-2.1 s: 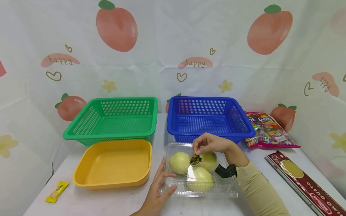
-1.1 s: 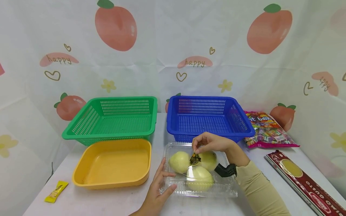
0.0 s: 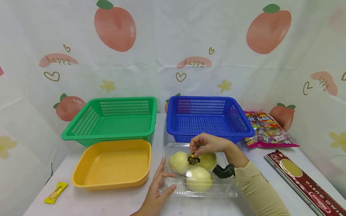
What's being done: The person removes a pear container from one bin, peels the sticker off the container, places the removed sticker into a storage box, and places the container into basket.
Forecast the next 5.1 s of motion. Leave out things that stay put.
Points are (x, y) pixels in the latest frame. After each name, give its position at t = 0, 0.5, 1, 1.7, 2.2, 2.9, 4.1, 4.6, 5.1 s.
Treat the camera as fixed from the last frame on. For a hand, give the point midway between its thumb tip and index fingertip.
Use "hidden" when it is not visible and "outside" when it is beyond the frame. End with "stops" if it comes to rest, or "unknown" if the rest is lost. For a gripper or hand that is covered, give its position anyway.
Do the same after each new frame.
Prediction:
black and gold sticker: (194, 160) (194, 161) (195, 161) (196, 160) (197, 159) (198, 158) (198, 156) (200, 152) (198, 150)
right hand: (191, 156) (191, 158) (193, 158) (195, 157) (196, 156) (196, 154) (196, 151) (197, 149) (195, 148)

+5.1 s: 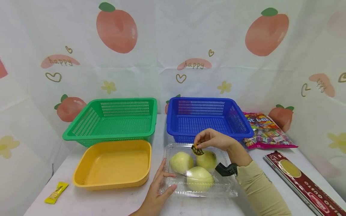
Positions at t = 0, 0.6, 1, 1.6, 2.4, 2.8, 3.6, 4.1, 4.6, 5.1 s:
black and gold sticker: (198, 151) (198, 148) (194, 143) (176, 139) (154, 137) (143, 140) (127, 152) (121, 157) (120, 158) (118, 157)
left hand: (174, 182) (170, 174) (146, 155) (125, 148) (90, 145) (78, 147) (82, 154) stops
right hand: (195, 148) (196, 146) (192, 141) (175, 137) (152, 135) (141, 138) (127, 147) (121, 152) (119, 155) (116, 156)

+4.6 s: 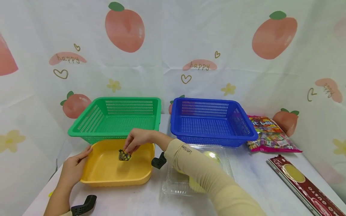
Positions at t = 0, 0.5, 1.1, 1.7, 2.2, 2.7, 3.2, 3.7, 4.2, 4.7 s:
black and gold sticker: (124, 155) (122, 155) (130, 167) stops
left hand: (86, 151) (86, 151) (86, 151) (85, 152) (88, 151) (89, 145) (102, 139) (126, 138) (149, 147) (165, 157)
right hand: (123, 153) (120, 153) (120, 154) (122, 150) (127, 146) (152, 133) (179, 132) (196, 138) (219, 149) (229, 158)

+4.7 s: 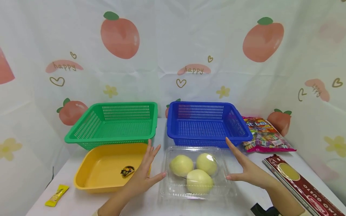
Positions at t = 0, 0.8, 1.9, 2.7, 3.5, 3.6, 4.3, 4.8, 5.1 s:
clear plastic container of pears: (198, 172) (198, 172) (197, 172) (197, 172) (198, 173) (198, 173) (197, 172) (193, 167) (189, 159)
left hand: (162, 159) (172, 171) (175, 178) (176, 179) (176, 181) (176, 181) (173, 179) (167, 173) (163, 164)
right hand: (225, 158) (226, 171) (218, 179) (217, 179) (217, 180) (217, 181) (216, 180) (212, 174) (209, 167)

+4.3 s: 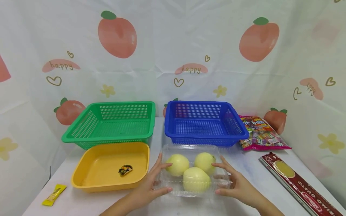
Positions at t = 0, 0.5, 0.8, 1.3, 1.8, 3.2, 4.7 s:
clear plastic container of pears: (194, 170) (190, 165) (187, 157) (176, 140) (163, 116) (126, 99) (122, 122)
left hand: (170, 177) (165, 171) (160, 163) (149, 143) (139, 114) (102, 89) (101, 111)
right hand: (213, 178) (209, 172) (206, 164) (195, 146) (180, 118) (141, 91) (139, 114)

